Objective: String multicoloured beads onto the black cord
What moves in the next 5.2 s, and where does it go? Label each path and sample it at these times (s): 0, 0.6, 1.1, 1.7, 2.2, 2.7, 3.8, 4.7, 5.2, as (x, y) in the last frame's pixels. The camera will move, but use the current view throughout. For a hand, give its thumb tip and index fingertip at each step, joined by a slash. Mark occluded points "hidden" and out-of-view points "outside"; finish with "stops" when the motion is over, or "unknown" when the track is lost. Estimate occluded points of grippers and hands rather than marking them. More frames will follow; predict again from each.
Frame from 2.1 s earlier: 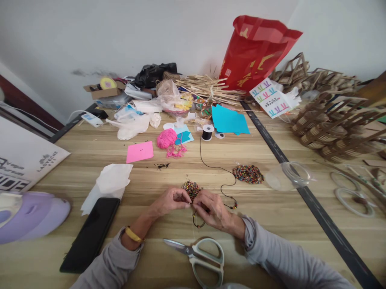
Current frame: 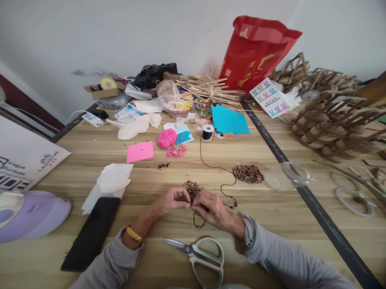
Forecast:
left hand: (192, 208)/(188, 204) (193, 208)/(191, 207) (193, 207)/(191, 207) (192, 205)/(189, 206) (193, 205)/(190, 206) (192, 203)/(189, 204) (185, 200)/(187, 202) (191, 205)/(190, 201) (191, 205)/(190, 201)

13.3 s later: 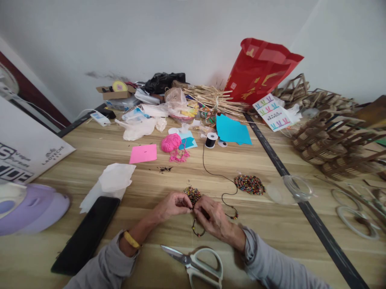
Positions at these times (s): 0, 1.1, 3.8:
black cord strung with multicoloured beads: (197, 234) (197, 234) (205, 227)

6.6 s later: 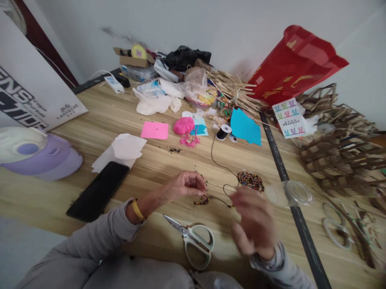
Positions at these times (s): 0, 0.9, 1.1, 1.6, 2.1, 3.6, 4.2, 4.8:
black cord strung with multicoloured beads: (208, 198) (204, 201) (210, 206) (228, 200) (230, 201) (228, 202) (232, 199) (232, 199)
left hand: (206, 196)/(203, 191) (198, 190)/(196, 186) (197, 189)/(196, 185) (198, 192)/(197, 189) (197, 190)/(197, 189) (197, 188)/(199, 191) (196, 186)/(197, 187) (202, 189)/(198, 186)
right hand: (232, 227)/(230, 209) (208, 206)/(210, 208) (209, 200)/(214, 201) (199, 194)/(196, 193) (201, 192)/(198, 193) (210, 186)/(206, 187) (209, 187)/(207, 189) (207, 189)/(205, 192)

